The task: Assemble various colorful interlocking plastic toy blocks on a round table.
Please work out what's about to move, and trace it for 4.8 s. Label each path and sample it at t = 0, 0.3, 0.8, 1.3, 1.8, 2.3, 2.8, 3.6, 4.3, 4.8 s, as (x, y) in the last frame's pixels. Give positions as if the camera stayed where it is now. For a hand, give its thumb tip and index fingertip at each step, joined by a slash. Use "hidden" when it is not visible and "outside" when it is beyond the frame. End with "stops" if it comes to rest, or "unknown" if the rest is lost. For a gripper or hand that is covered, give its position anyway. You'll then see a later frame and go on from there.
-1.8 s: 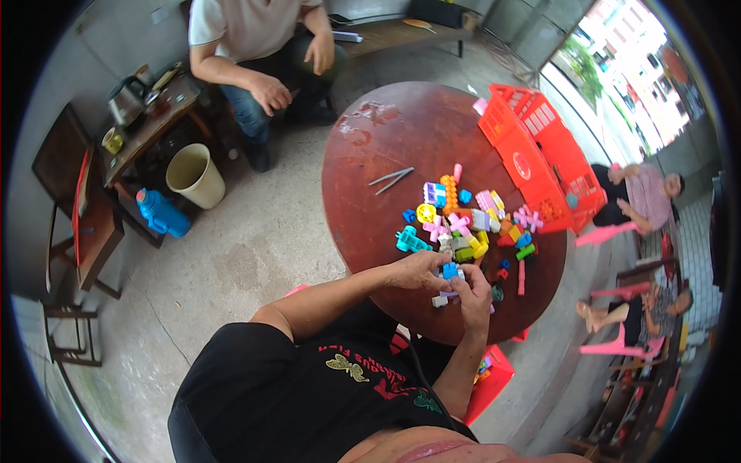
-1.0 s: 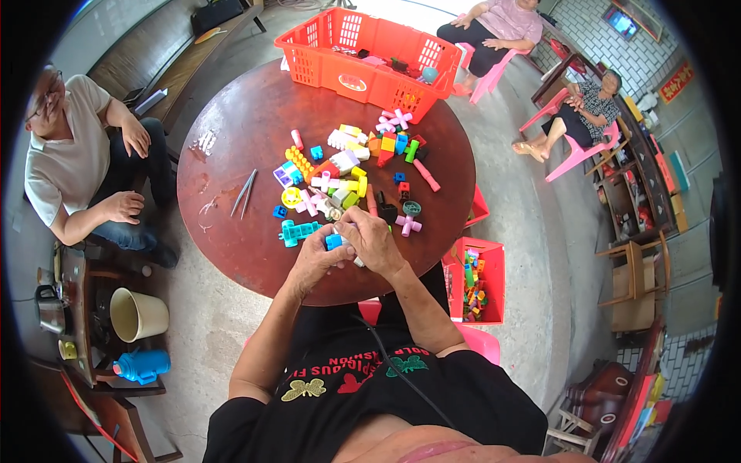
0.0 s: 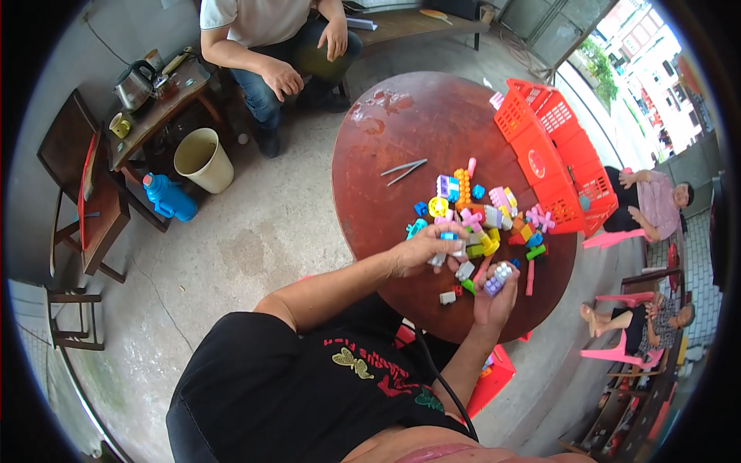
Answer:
blue and white block cluster: (448, 242) (447, 239) (463, 327) (498, 366) (524, 400) hidden hidden hidden hidden hidden
small purple and white block: (498, 279) (481, 266) (478, 345) (483, 418) (490, 430) hidden hidden hidden hidden hidden
long pink tube: (530, 278) (530, 278) (530, 278) (530, 278) (530, 278) (530, 278) (530, 278) (512, 246) (422, 198) (438, 208)
left hand: (461, 247)/(467, 239) (456, 242)/(461, 237) (473, 332)/(473, 332) (511, 368)/(503, 368) (533, 407)/(526, 399) (538, 377)/(540, 359) (483, 302)/(491, 294) (500, 253)/(499, 245) (438, 208)/(438, 203) (454, 221)/(455, 217)
right hand: (519, 271)/(506, 262) (500, 257)/(488, 252) (490, 325)/(482, 325) (495, 415)/(493, 410) (492, 428)/(497, 424) (478, 427)/(493, 426) (524, 359)/(542, 349) (513, 262)/(517, 257) (532, 207)/(543, 203) (538, 210)/(545, 211)

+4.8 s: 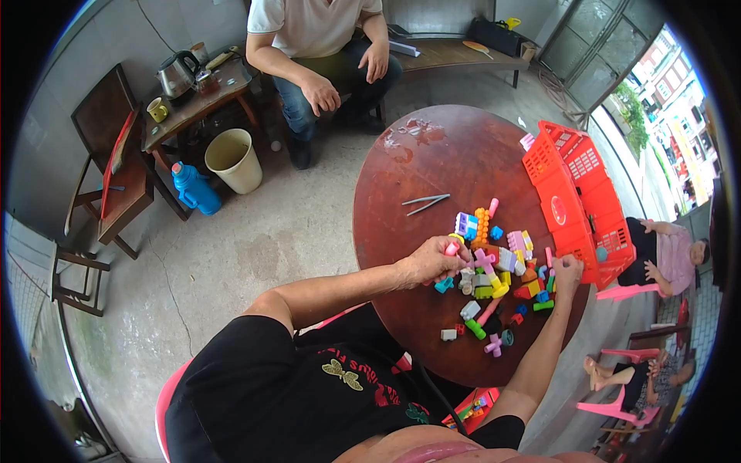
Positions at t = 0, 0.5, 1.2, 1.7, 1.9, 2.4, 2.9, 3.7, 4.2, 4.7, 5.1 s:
long pink tube: (452, 249) (461, 284) (446, 259) (446, 258) (449, 229) (444, 271) (438, 253) (455, 285) (462, 329) (429, 287) (444, 290)
pink cross connector cluster: (550, 259) (483, 260) (473, 263) (462, 275) (475, 309) (473, 283) (513, 371) (518, 402) hidden hidden hidden
green arch block: hidden hidden (450, 286) (448, 288) (448, 260) (456, 289) (453, 273) (471, 301) (481, 347) (423, 310) (453, 299)
left hand: (465, 265)/(466, 261) (474, 299)/(483, 263) (465, 271)/(466, 266) (469, 272)/(467, 271) (460, 236)/(460, 240) (468, 285)/(475, 270) (459, 267)/(467, 259) (475, 303)/(483, 286) (483, 344)/(493, 336) (427, 308)/(439, 301) (451, 289)/(463, 283)
right hand: (552, 263)/(559, 265) (478, 271)/(485, 268) (475, 285)/(491, 271) (463, 285)/(467, 279) (486, 295)/(478, 289) (471, 293)/(477, 280) (522, 377)/(521, 361) (521, 410)/(521, 404) (502, 374)/(516, 355) (489, 320)/(498, 311) (509, 255)/(507, 245)

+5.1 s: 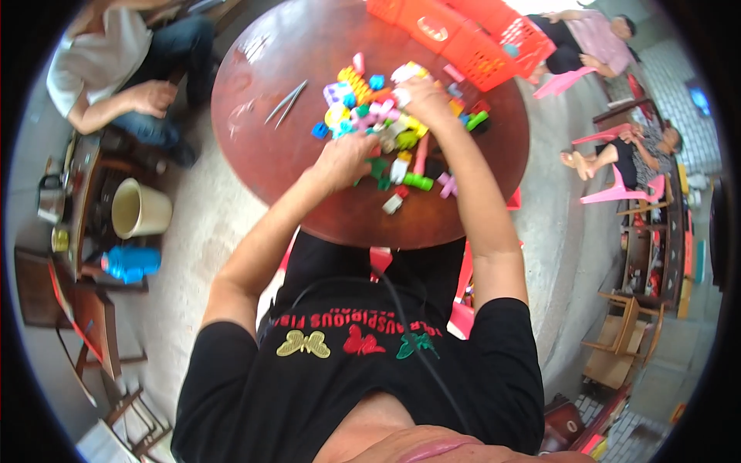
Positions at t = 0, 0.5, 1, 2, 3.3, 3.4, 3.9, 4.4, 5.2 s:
long pink tube: (360, 169) (380, 160) (367, 161) stops
white and purple block stack: (405, 95) (427, 97) (391, 189) (393, 186) (477, 255) (495, 274) (529, 301) hidden hidden
left hand: (369, 164)/(377, 150) (383, 153)/(376, 124) (394, 204)/(395, 173) (388, 202)/(391, 178) (471, 263)/(478, 243) (493, 278)/(499, 262) (529, 305)/(540, 286) (521, 250)/(538, 231) (343, 143)/(344, 131)
right hand: (411, 97)/(402, 90) (420, 113)/(435, 90) (388, 188)/(401, 177) (394, 188)/(392, 178) (473, 263)/(471, 247) (494, 285)/(494, 267) (521, 306)/(530, 294) (513, 305)/(533, 297) (426, 94)/(426, 57)

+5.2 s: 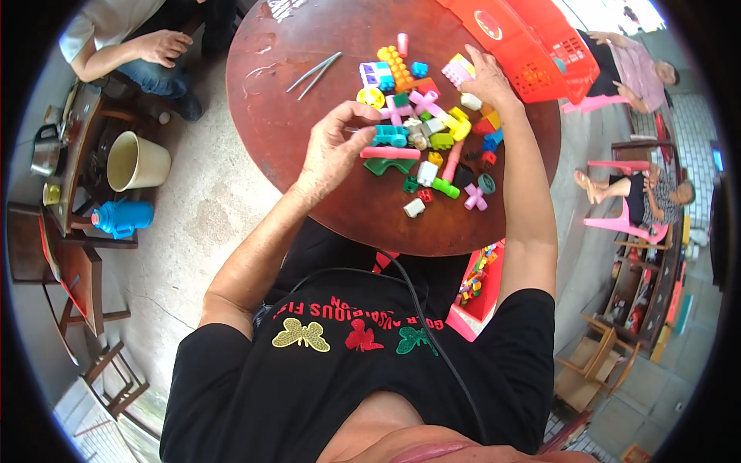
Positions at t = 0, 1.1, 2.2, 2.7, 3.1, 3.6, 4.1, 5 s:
pink and yellow block stack: (460, 72) (403, 144) (425, 154) (456, 138) (437, 158) (415, 166) (482, 231) (523, 334)
small yellow and white block cluster: hidden (381, 149) (395, 145) (386, 142) (402, 153) (381, 154) (385, 171) hidden
left hand: (371, 132)/(375, 119) (385, 121)/(387, 115) (400, 141)/(394, 135) (387, 131)/(387, 129) (403, 151)/(401, 148) (374, 125)/(389, 126) (395, 149)/(407, 147) (539, 295)/(540, 279)
right hand: (463, 88)/(470, 48) (420, 129)/(403, 106) (400, 160)/(414, 141) (437, 142)/(453, 131) (406, 163)/(419, 147) (385, 175)/(400, 151) (470, 237)/(490, 210) (527, 332)/(530, 322)

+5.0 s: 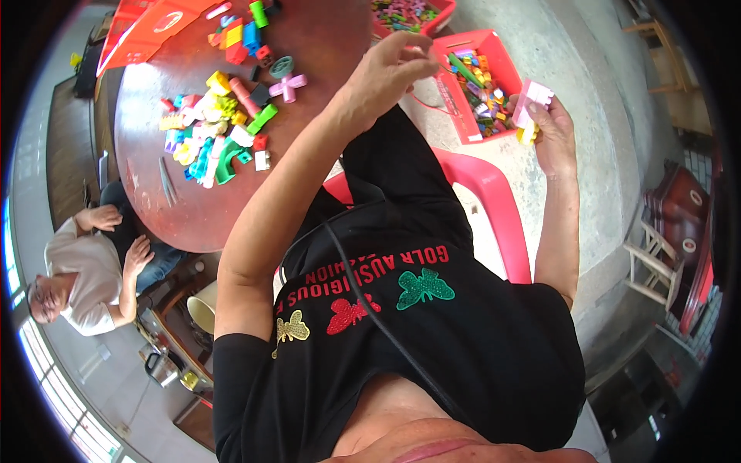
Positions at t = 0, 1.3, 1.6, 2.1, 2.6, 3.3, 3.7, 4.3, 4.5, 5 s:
pink and yellow block stack: (531, 109) (243, 170) (221, 170) (208, 176) (204, 169) (202, 175) (199, 179) (201, 178) (207, 175) (207, 174)
left hand: (435, 59)/(431, 42) (218, 168)/(211, 148) (205, 172)/(213, 163) (183, 181)/(194, 174) (175, 187)/(187, 174) (173, 187)/(187, 176) (188, 176)/(195, 168) (185, 182)/(187, 174) (202, 172)/(203, 169) (198, 172)/(204, 165)
right hand: (529, 102)/(525, 87) (234, 146)/(232, 152) (212, 168)/(219, 163) (198, 167)/(207, 163) (194, 162)/(201, 161) (201, 176)/(194, 163) (207, 183)/(197, 167) (201, 149)/(198, 148) (208, 167)/(206, 158) unknown

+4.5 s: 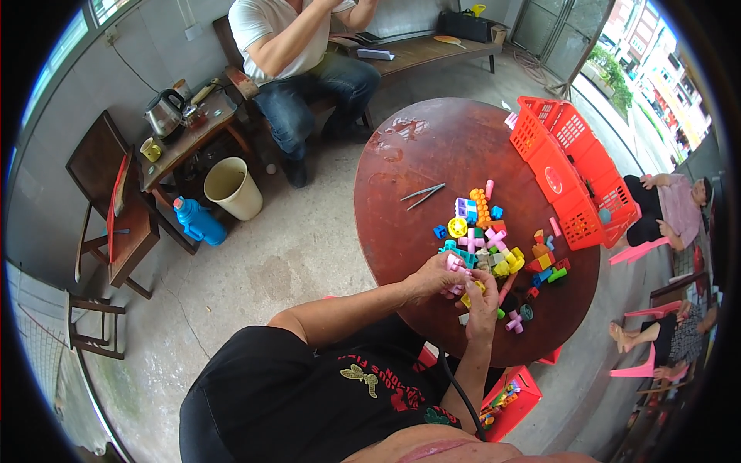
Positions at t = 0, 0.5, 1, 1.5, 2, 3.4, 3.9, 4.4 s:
pink and yellow block stack: (462, 275) (463, 276) (465, 277) (465, 274) (465, 274) (521, 443) hidden hidden
left hand: (470, 277)/(464, 267) (469, 272)/(466, 268) (467, 282)/(469, 268) (468, 281)/(470, 266) (470, 279)/(473, 262) (552, 407)/(559, 394) (494, 317)/(503, 309) (439, 238)/(442, 230)

